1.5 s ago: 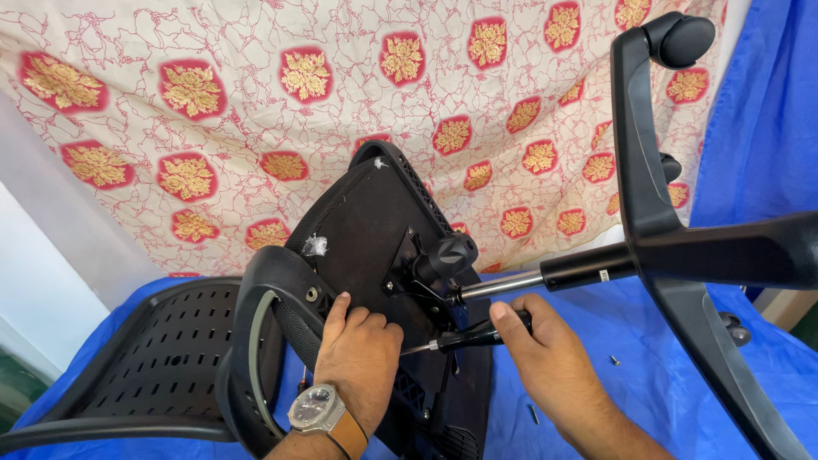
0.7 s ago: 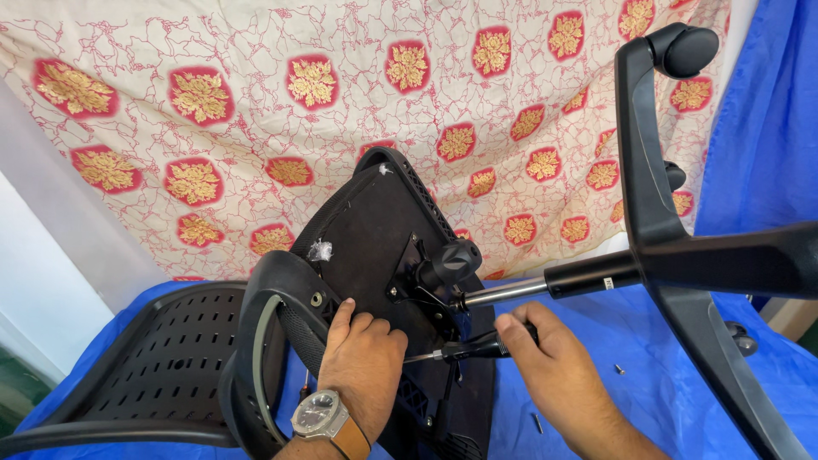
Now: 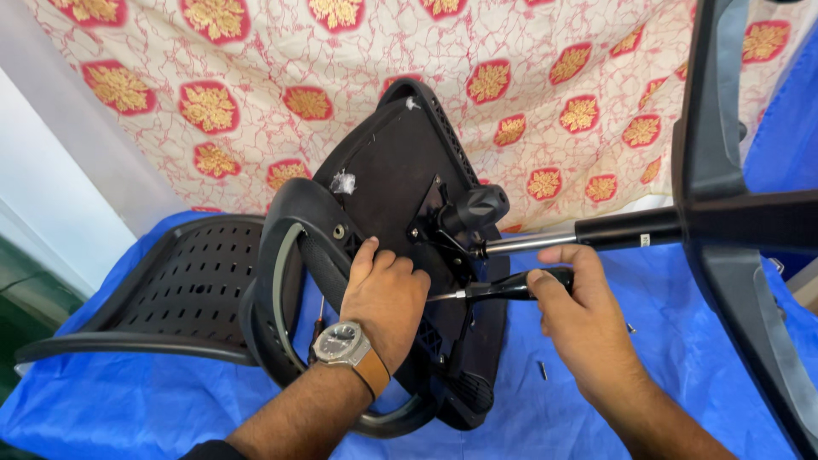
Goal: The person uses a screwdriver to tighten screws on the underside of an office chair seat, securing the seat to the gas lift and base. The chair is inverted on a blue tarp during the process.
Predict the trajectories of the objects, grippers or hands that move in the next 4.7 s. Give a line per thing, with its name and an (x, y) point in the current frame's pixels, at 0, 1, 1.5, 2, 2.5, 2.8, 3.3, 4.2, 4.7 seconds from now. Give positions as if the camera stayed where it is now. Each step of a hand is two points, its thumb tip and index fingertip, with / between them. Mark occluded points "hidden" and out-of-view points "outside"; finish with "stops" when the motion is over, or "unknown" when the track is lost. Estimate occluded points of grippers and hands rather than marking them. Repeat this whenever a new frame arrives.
left hand: (406, 297)/(413, 294) (404, 316)/(407, 299) (404, 317)/(406, 302) (404, 313)/(406, 297) (401, 306)/(406, 296) stops
right hand: (535, 278)/(541, 265) (526, 266)/(527, 270) (527, 276)/(525, 274) (530, 289)/(530, 279) (528, 290)/(533, 286) (533, 283)/(528, 280) (529, 289)/(533, 280) (527, 279)/(524, 273) (527, 274)/(525, 271)

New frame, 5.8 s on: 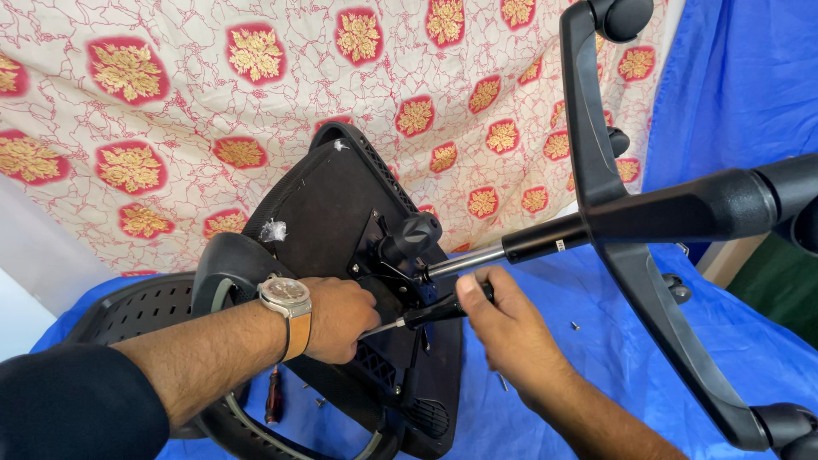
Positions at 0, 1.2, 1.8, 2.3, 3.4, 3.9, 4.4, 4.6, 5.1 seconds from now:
right hand: (464, 287)/(461, 299) (456, 297)/(458, 285) (468, 282)/(466, 296) (468, 272)/(456, 282) (463, 299)/(469, 277) (459, 285)/(464, 273) (463, 273)/(459, 264) (472, 260)/(461, 267) (470, 268)/(470, 277)

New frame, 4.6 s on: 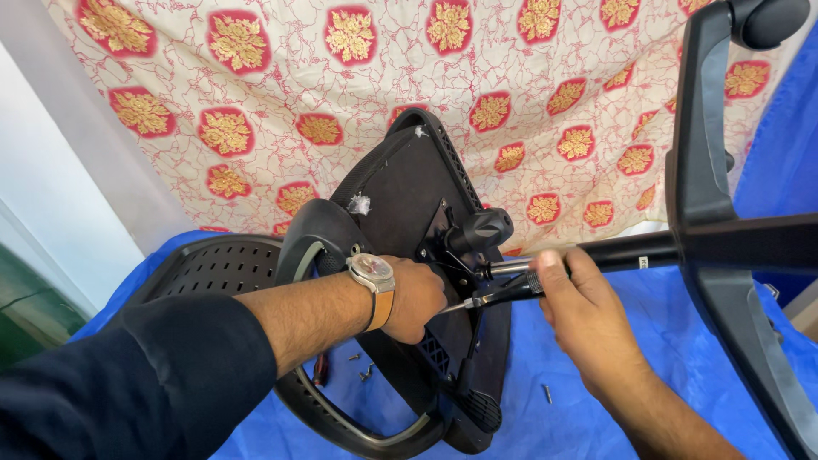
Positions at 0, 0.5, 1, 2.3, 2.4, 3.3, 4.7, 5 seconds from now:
right hand: (548, 262)/(533, 267) (544, 270)/(540, 279) (534, 277)/(538, 269) (536, 266)/(534, 272) (530, 290)/(530, 275) (528, 280)/(530, 271) (537, 280)/(540, 284) (532, 297)/(544, 268)

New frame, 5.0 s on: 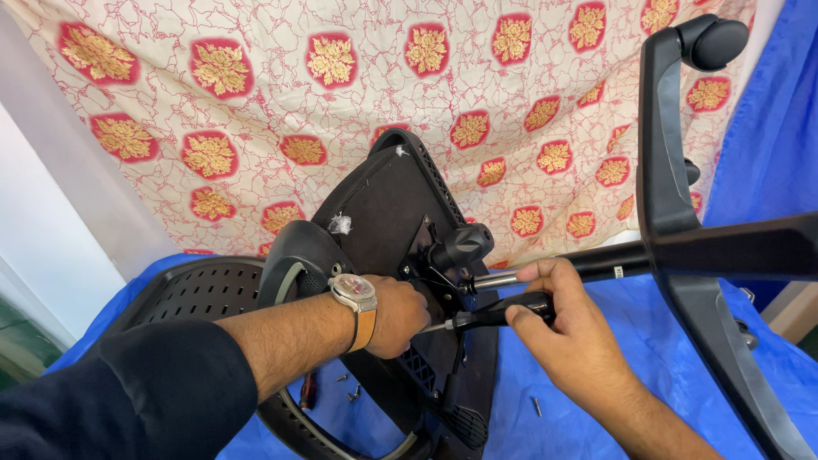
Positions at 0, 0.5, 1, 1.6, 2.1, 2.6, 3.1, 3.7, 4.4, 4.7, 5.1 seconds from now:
right hand: (512, 309)/(523, 280) (503, 309)/(514, 284) (505, 304)/(511, 288) (524, 291)/(524, 298) (514, 296)/(519, 293) (515, 296)/(522, 289) (508, 300)/(514, 287) (518, 291)/(518, 280) (509, 292)/(520, 287) (501, 307)/(512, 273) (512, 296)/(509, 282)

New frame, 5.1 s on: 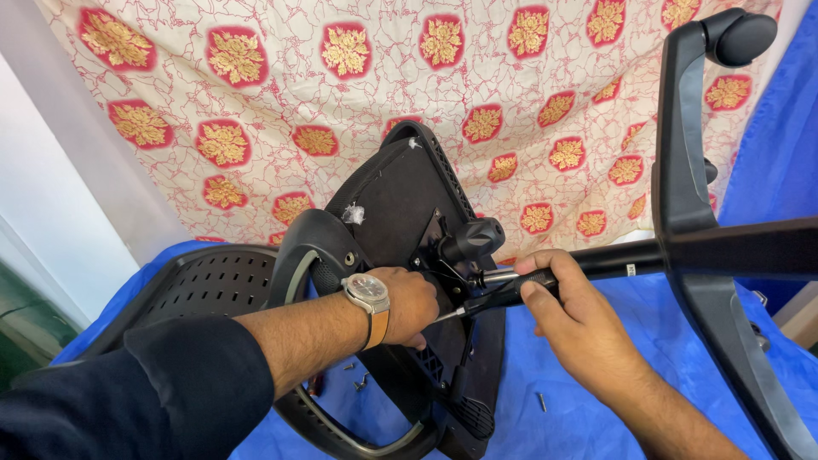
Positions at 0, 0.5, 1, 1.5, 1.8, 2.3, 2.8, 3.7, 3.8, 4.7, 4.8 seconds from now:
black-handled screwdriver: (491, 300) (492, 308) (493, 311) stops
right hand: (525, 291)/(522, 277) (524, 297)/(527, 267) (521, 299)/(529, 280) (534, 290)/(532, 291) (521, 304)/(538, 271) (515, 305)/(532, 279) (525, 306)/(532, 277) (525, 305)/(529, 280) (525, 301)/(528, 278) (516, 311)/(534, 278) (515, 312)/(529, 272)

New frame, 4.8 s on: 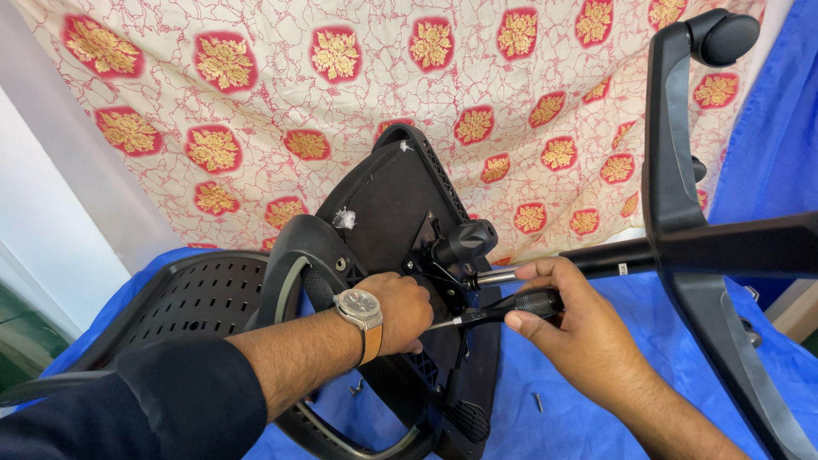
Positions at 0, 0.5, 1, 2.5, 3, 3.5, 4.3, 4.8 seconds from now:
left hand: (416, 357)/(402, 331) (417, 356)/(403, 328) (416, 348)/(404, 326) (408, 348)/(404, 328) (406, 335)/(402, 328) stops
right hand: (506, 314)/(519, 273) (519, 312)/(523, 282) (511, 313)/(520, 278) (522, 281)/(523, 288) (516, 290)/(520, 280) (511, 302)/(524, 292) (524, 311)/(520, 295) (526, 315)/(526, 288)

